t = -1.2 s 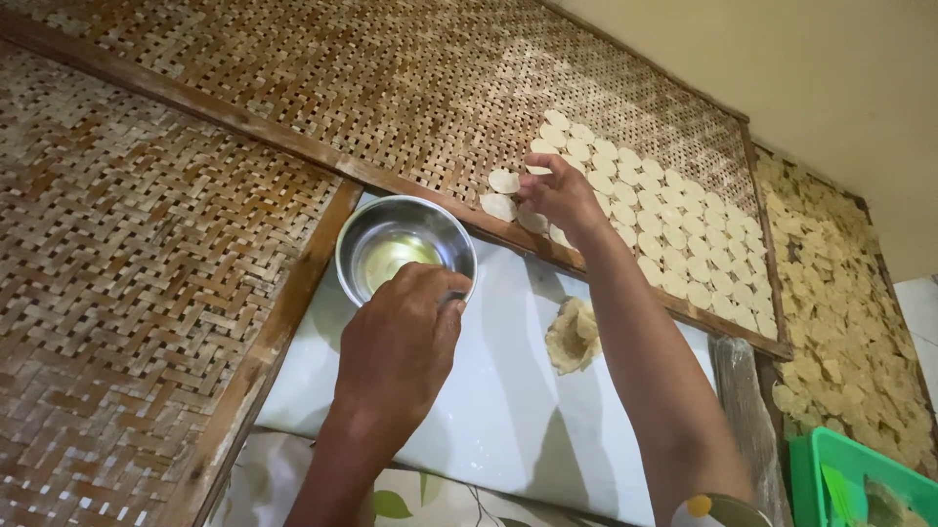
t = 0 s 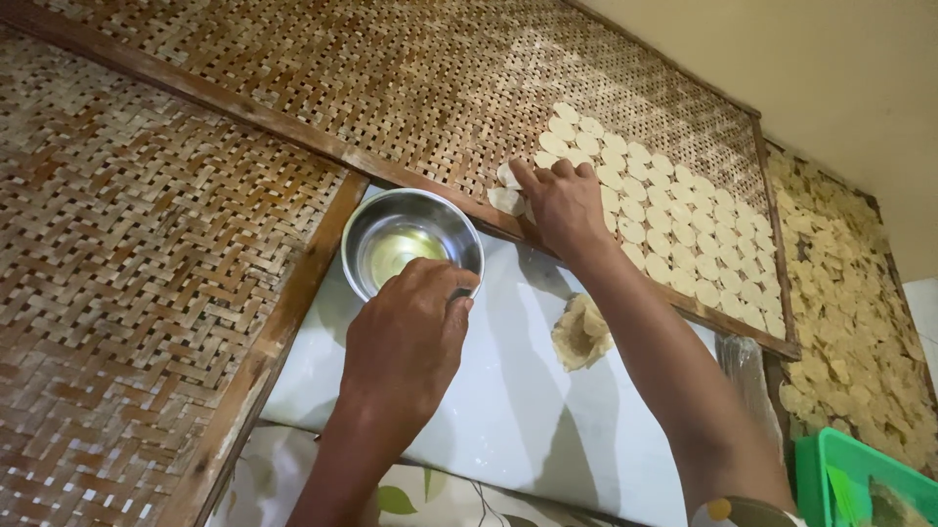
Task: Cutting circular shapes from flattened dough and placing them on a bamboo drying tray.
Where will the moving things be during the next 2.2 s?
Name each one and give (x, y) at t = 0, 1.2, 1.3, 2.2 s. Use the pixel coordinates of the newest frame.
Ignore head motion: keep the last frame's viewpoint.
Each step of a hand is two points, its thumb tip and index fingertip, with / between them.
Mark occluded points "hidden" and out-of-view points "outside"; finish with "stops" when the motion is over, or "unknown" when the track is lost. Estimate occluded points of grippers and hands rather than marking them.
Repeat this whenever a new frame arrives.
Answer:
thin round dough disc: (509, 174) (536, 192) stops
small lump of yellowish dough: (580, 332) (607, 352) (614, 354) (600, 342)
left hand: (462, 302)/(473, 280) (488, 314)/(502, 299) stops
right hand: (527, 210)/(518, 167) (572, 337)/(573, 321) (573, 347)/(571, 331) (564, 322)/(578, 307)

